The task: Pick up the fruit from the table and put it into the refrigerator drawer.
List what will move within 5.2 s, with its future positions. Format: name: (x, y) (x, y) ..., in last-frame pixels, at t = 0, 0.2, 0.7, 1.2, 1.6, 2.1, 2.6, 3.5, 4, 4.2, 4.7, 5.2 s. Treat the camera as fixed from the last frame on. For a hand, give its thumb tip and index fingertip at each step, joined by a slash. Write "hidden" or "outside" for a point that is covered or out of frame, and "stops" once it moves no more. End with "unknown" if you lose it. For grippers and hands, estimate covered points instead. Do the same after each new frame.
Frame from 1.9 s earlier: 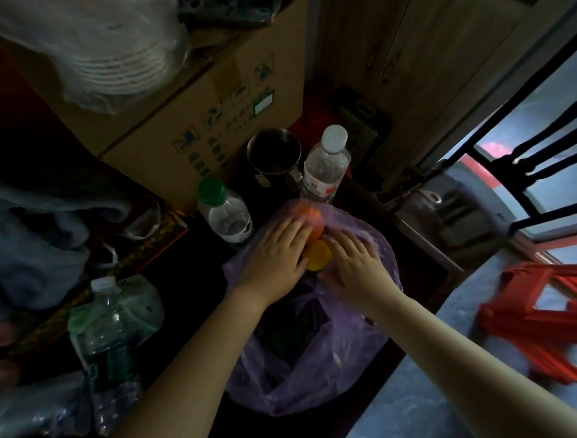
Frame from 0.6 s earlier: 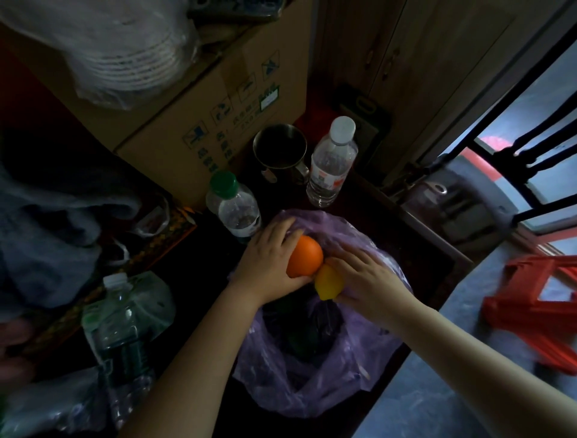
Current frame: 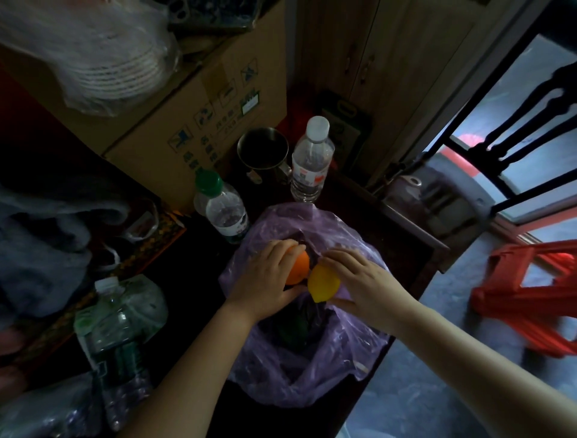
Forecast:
orange: (296, 266) (295, 262) (297, 271) (425, 326) hidden hidden hidden hidden hidden hidden hidden hidden
yellow lemon: (324, 282) (331, 286) (340, 289) (476, 351) hidden hidden hidden hidden hidden hidden hidden hidden
left hand: (306, 285)/(302, 245) (304, 286)/(297, 243) (300, 293)/(300, 247) (424, 361)/(446, 288) unknown
right hand: (325, 304)/(319, 257) (330, 308)/(327, 260) (336, 311)/(340, 262) (466, 388)/(500, 321) unknown

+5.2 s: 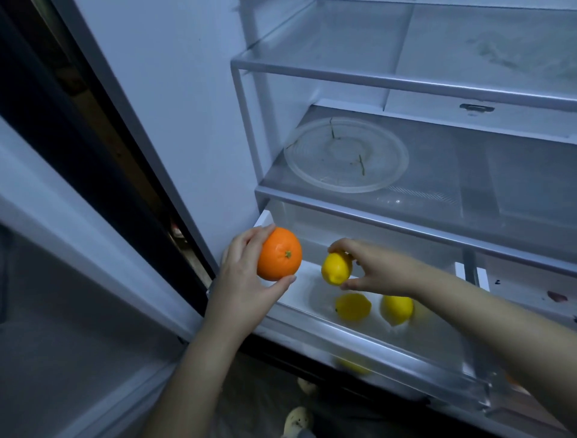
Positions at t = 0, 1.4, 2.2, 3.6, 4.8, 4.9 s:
orange: (278, 254) (285, 254) outside outside outside outside
yellow lemon: (336, 267) (294, 283) (294, 283) hidden hidden hidden
left hand: (294, 279)/(276, 226) (298, 282)/(281, 228) outside outside outside outside
right hand: (340, 285)/(329, 249) (361, 289)/(351, 259) outside outside outside outside

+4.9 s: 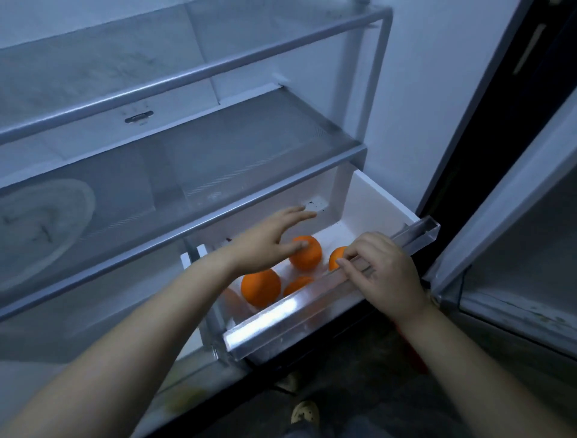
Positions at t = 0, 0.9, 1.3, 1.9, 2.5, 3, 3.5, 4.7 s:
left hand: (308, 238)/(316, 208) outside unknown
right hand: (341, 254)/(348, 261) outside unknown

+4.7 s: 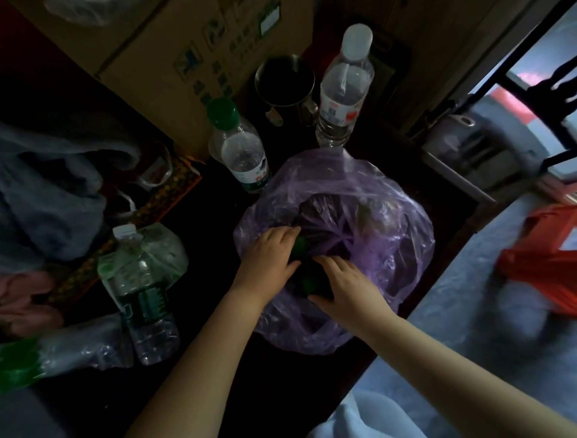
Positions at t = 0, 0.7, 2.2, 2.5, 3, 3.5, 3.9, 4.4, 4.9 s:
green lime: (297, 246) (342, 242) hidden hidden hidden hidden hidden hidden hidden
green lime: (312, 277) (401, 274) hidden hidden hidden hidden hidden hidden hidden
left hand: (301, 258)/(299, 224) (352, 257)/(346, 209) unknown
right hand: (309, 294)/(313, 254) (381, 288)/(402, 241) unknown

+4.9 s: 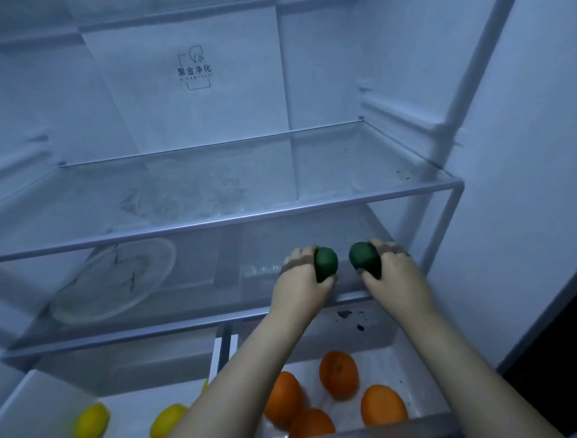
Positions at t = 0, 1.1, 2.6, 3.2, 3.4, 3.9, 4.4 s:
left hand: (334, 271)/(317, 242) (325, 260)/(293, 236) unknown
right hand: (361, 266)/(370, 236) (333, 258)/(342, 226) unknown

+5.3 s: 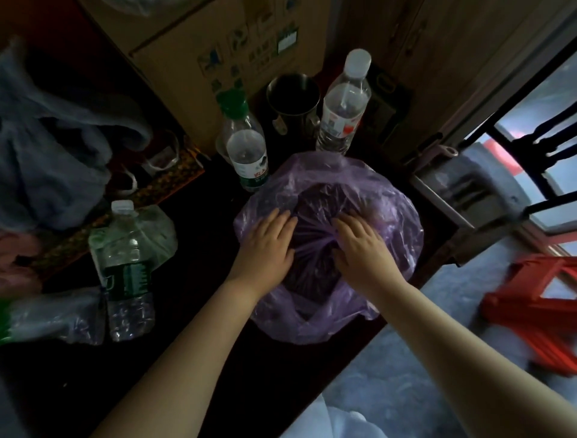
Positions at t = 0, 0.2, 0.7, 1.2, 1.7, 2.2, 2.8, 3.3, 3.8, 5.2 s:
green lime: hidden hidden hidden (302, 203) (311, 209) (342, 194) (351, 281) (264, 324) (293, 367) hidden
red-yellow nectarine: hidden hidden (369, 210) (371, 213) (352, 214) (406, 209) (443, 287) (339, 326) (375, 367) hidden
left hand: (290, 250)/(291, 218) (288, 229)/(288, 196) (287, 215)/(284, 185) (304, 218)/(294, 186) (316, 225)/(301, 190) (353, 220)/(341, 155) (384, 320)/(350, 219) (271, 348)/(253, 280) (303, 390)/(293, 319) unknown
right hand: (337, 249)/(335, 220) (347, 238)/(349, 206) (369, 230)/(371, 197) (365, 230)/(373, 193) (341, 232)/(358, 195) (382, 238)/(420, 173) (404, 333)/(487, 245) (311, 367)/(370, 294) (341, 401)/(401, 330) unknown

